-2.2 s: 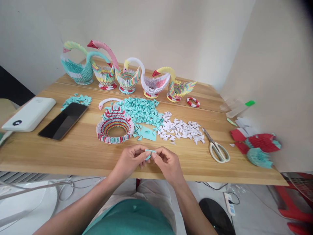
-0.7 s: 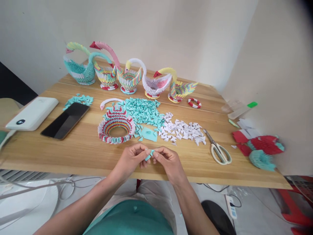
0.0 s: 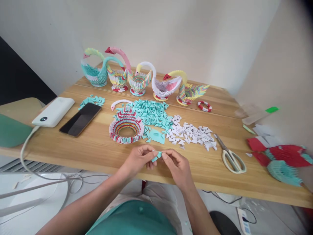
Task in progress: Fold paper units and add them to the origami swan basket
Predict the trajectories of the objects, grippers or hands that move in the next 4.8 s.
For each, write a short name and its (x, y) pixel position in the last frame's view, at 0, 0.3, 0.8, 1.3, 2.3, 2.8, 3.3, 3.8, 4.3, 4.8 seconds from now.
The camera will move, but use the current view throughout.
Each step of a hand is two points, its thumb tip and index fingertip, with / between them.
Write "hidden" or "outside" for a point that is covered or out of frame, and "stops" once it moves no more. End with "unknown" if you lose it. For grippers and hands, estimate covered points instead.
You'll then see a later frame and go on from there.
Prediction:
small teal folded paper piece: (157, 156) (156, 157) (157, 160) (157, 157) (159, 155) (158, 158) (156, 161) (156, 166) (157, 165) (156, 158)
left hand: (160, 151)/(155, 157) (159, 151)/(153, 157) (162, 156)/(155, 160) (158, 157)/(155, 160) (157, 157)/(156, 164) (155, 161)/(156, 164) (156, 161)/(156, 164) (155, 168)/(154, 172) (157, 167)/(155, 170) (158, 160)/(151, 164)
right hand: (164, 154)/(161, 157) (166, 156)/(162, 155) (165, 158)/(157, 161) (163, 158)/(159, 160) (162, 155)/(158, 152) (159, 154)/(160, 162) (158, 155)/(159, 164) (157, 162)/(159, 171) (161, 163)/(162, 171) (158, 154)/(160, 162)

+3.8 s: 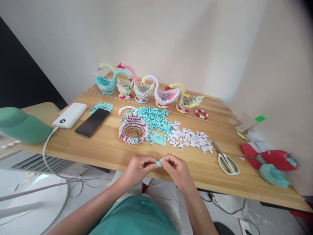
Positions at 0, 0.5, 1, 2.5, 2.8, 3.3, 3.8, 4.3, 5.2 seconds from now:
small teal folded paper piece: (159, 163) (160, 162) (159, 156) (158, 158) (159, 155) (162, 153) (159, 154) stops
left hand: (158, 164)/(158, 168) (160, 163)/(159, 167) (161, 158)/(155, 161) (155, 159)/(154, 163) (157, 155)/(155, 160) (160, 156)/(158, 161) (159, 156)/(156, 160) stops
right hand: (160, 159)/(162, 167) (163, 159)/(165, 167) (161, 152)/(163, 159) (160, 154)/(163, 164) (161, 151)/(163, 161) (164, 151)/(165, 158) (160, 152)/(161, 158) (161, 148)/(162, 158) (158, 152)/(159, 158)

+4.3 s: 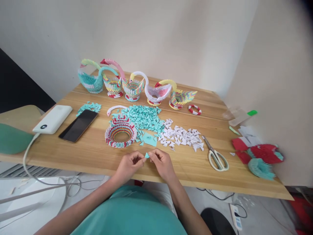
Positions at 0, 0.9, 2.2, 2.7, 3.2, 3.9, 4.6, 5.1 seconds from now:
left hand: (146, 158)/(143, 163) (146, 158)/(143, 164) (145, 158)/(143, 162) (145, 156)/(144, 160) (148, 153)/(145, 160) (150, 157)/(148, 153) (148, 156)/(149, 159) (150, 152)/(148, 152)
right hand: (149, 151)/(151, 160) (146, 154)/(148, 160) (150, 151)/(146, 152) (150, 153)/(147, 151) (152, 155)/(148, 149) (154, 155)/(149, 153) (153, 154)/(149, 152) (152, 154)/(148, 151)

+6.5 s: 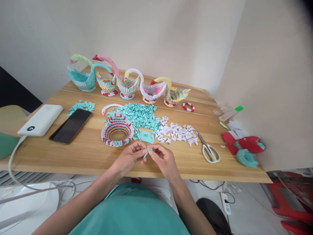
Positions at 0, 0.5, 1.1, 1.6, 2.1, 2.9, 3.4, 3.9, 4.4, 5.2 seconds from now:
small teal folded paper piece: (148, 151) (149, 149) (150, 151) (151, 150) (151, 148) (151, 147) (151, 150) (153, 149) (155, 148) (156, 149)
left hand: (148, 150)/(145, 150) (148, 152)/(149, 151) (150, 148)/(150, 147) (151, 149)/(150, 149) (147, 150)/(154, 143) (149, 149)/(154, 145) (152, 149)/(153, 148) (153, 151)/(157, 148) (152, 150)/(157, 146) (152, 149)/(155, 142)
right hand: (149, 151)/(146, 149) (151, 150)/(147, 148) (153, 148)/(150, 147) (153, 149)/(149, 149) (152, 149)/(147, 145) (155, 149)/(152, 146) (157, 151)/(152, 149) (158, 149)/(155, 150) (157, 148)/(154, 147) (158, 149)/(157, 146)

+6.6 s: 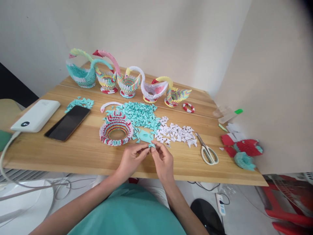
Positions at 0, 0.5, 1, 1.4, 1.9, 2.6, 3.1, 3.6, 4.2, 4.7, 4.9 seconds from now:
small teal folded paper piece: (152, 146) (152, 147) (150, 148) (149, 151) (151, 151) (152, 154) (153, 149) stops
left hand: (148, 149)/(152, 149) (149, 149)/(152, 150) (149, 148)/(149, 151) (149, 150)/(148, 154) (149, 152)/(149, 155) (152, 152)/(151, 156) (151, 147)/(150, 152) (149, 151)/(148, 156) (151, 148)/(151, 153) stops
right hand: (153, 147)/(151, 142) (153, 149)/(151, 144) (151, 150)/(149, 145) (151, 151)/(149, 149) (153, 151)/(152, 153) (155, 152)/(152, 153) (155, 149)/(153, 149) stops

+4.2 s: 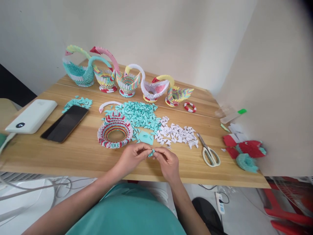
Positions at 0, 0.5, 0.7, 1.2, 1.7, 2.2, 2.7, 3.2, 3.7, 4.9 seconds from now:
left hand: (151, 151)/(151, 156) (153, 154)/(153, 154) (151, 153)/(152, 154) (151, 155)/(151, 159) (147, 154)/(147, 161) (148, 154)/(148, 159) (148, 153)/(150, 156) (148, 154)/(149, 157) (147, 148)/(151, 147) (151, 160)/(154, 157)
right hand: (154, 153)/(152, 151) (154, 151)/(153, 152) (154, 151)/(153, 152) (157, 149)/(155, 153) (153, 153)/(153, 153) (153, 154)/(151, 155) (152, 155)/(150, 156) (151, 156)/(151, 158) stops

